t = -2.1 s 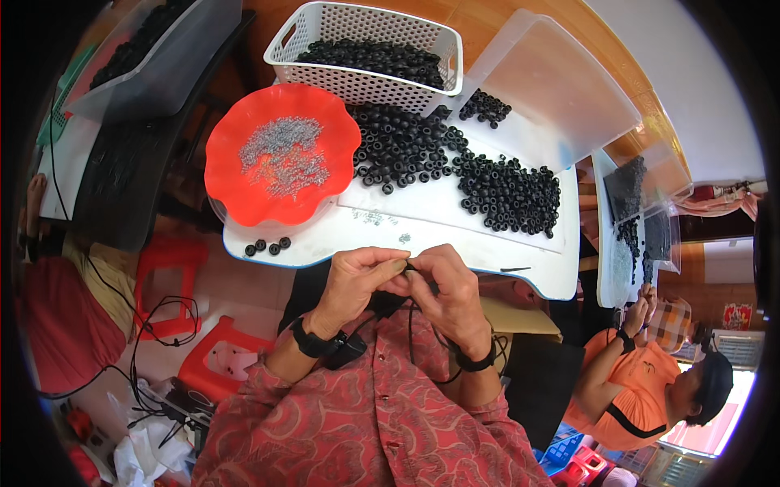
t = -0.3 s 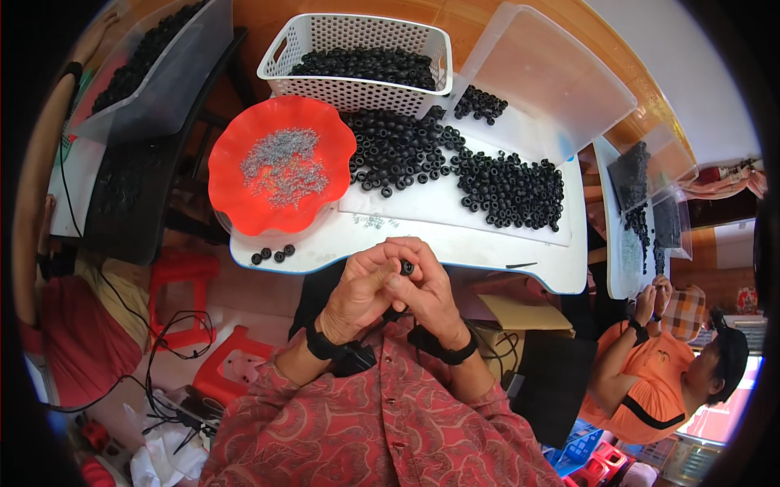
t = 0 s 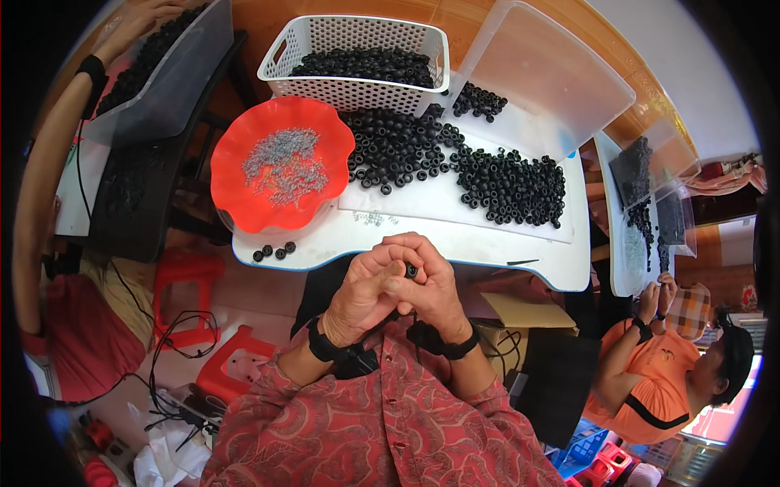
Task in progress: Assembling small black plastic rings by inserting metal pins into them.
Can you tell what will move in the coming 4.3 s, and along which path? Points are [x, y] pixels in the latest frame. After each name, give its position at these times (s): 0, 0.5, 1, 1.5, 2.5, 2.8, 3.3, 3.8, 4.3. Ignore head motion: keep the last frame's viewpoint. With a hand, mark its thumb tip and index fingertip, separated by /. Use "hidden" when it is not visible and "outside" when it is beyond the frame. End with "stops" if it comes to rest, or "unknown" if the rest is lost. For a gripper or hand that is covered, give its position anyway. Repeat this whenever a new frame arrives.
black plastic ring assembly: [409, 270] [405, 261] [412, 223] [425, 236] hidden hidden hidden hidden hidden
left hand: [394, 269]/[413, 264] [387, 252]/[413, 248] [408, 230]/[417, 206] [429, 247]/[430, 220] [382, 213]/[378, 206] [376, 230]/[371, 222] [378, 230]/[373, 223] [404, 236]/[406, 220] [404, 230]/[404, 227]
right hand: [385, 279]/[387, 244] [430, 258]/[414, 231] [434, 259]/[425, 250] [431, 263]/[424, 255] [438, 258]/[435, 251] [425, 249]/[424, 242] [410, 232]/[413, 229] [415, 235]/[419, 231] [419, 235]/[421, 229]

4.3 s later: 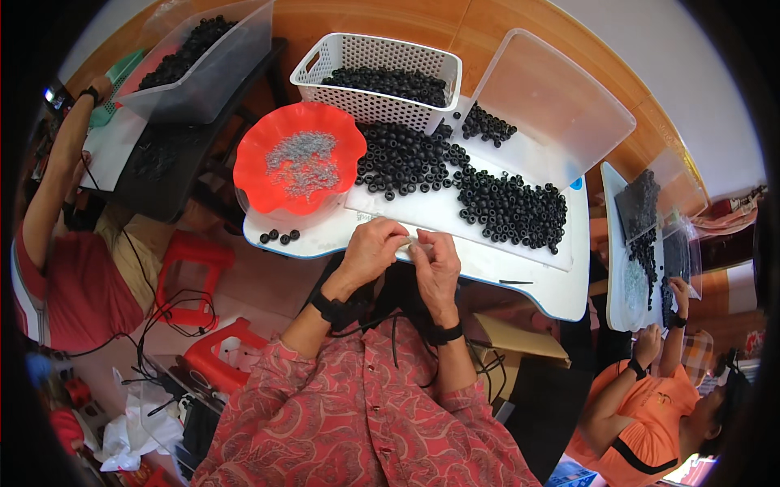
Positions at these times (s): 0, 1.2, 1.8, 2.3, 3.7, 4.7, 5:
small metal pin: [412, 240] [418, 241] [417, 243] [426, 240] [442, 247] stops
left hand: [404, 237]/[404, 235] [412, 235]/[412, 238] [413, 232]/[410, 235] [412, 236]/[416, 230] [444, 207]/[444, 205] [444, 177]/[452, 177] [448, 186]/[457, 188]
right hand: [418, 244]/[419, 239] [426, 245]/[424, 246] [423, 250]/[425, 248] [430, 244]/[428, 247] [444, 253]/[448, 251] stops

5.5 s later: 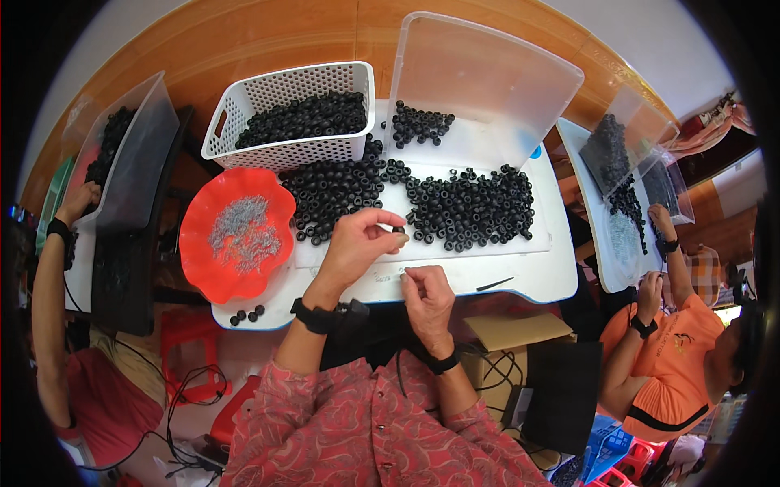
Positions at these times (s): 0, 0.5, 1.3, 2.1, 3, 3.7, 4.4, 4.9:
small metal pin: [403, 274] [402, 275] [396, 279] [390, 293] hidden hidden hidden hidden
black plastic ring: [399, 231] [388, 269] [383, 274] [387, 294] [390, 290] [388, 289] stops
left hand: [401, 239]/[402, 227] [377, 267]/[387, 257] [372, 268]/[383, 262] [382, 290]/[394, 282] [380, 283]/[394, 278] [378, 283]/[391, 277] [377, 283]/[391, 278] [376, 280]/[389, 269]
right hand: [407, 277]/[410, 273] [407, 280]/[409, 275] [401, 285]/[402, 282] [395, 297]/[401, 297] [396, 288]/[397, 288] [417, 227]/[421, 217] [412, 231]/[414, 229] [403, 270]/[403, 254]

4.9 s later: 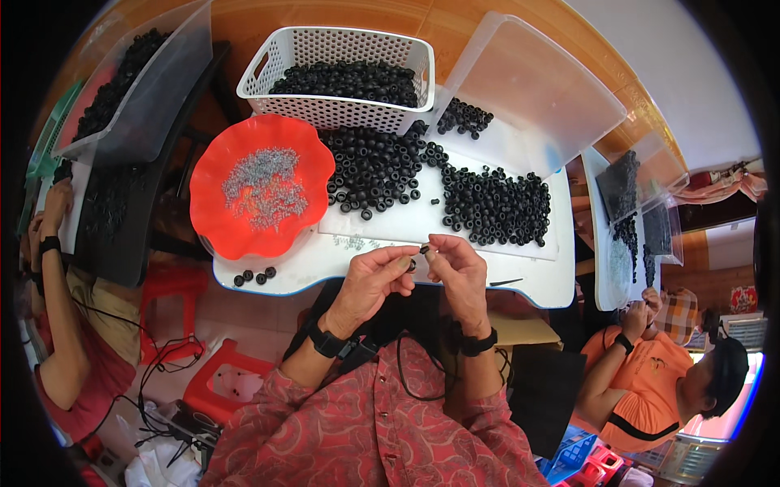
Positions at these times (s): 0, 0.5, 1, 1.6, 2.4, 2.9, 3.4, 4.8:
smaller black plastic ring: [424, 248] [425, 255] [427, 258] [422, 262] [421, 264] [419, 264] [421, 266] [416, 271]
right hand: [430, 253]/[431, 238] [429, 259]/[426, 246] [429, 263]/[426, 249] [423, 270]/[424, 256] [419, 271]/[421, 259] stops

